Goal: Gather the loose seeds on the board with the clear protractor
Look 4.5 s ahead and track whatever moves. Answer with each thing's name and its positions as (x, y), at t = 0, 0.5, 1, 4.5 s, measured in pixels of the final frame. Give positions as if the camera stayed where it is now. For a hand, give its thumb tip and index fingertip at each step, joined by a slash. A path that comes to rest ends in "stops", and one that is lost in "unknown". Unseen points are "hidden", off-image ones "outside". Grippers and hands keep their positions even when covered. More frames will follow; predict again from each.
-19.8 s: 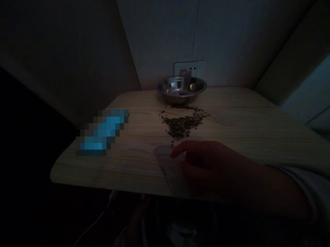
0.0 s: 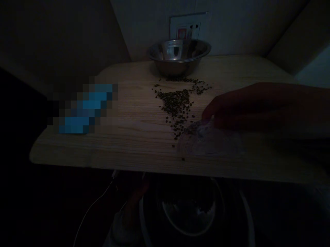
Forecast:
clear plastic protractor: (210, 141) (211, 143) (220, 137) (204, 122)
loose green seeds: (178, 105) (171, 102) (177, 99) (177, 95)
large dark pot with light rim: (193, 211) (166, 219) (173, 216) hidden
left hand: (142, 175)/(152, 167) (110, 211)/(129, 200) (117, 205)/(133, 197) unknown
right hand: (215, 125)/(203, 132) (218, 125)/(205, 128) (225, 124)/(207, 130) (213, 116)/(206, 116)

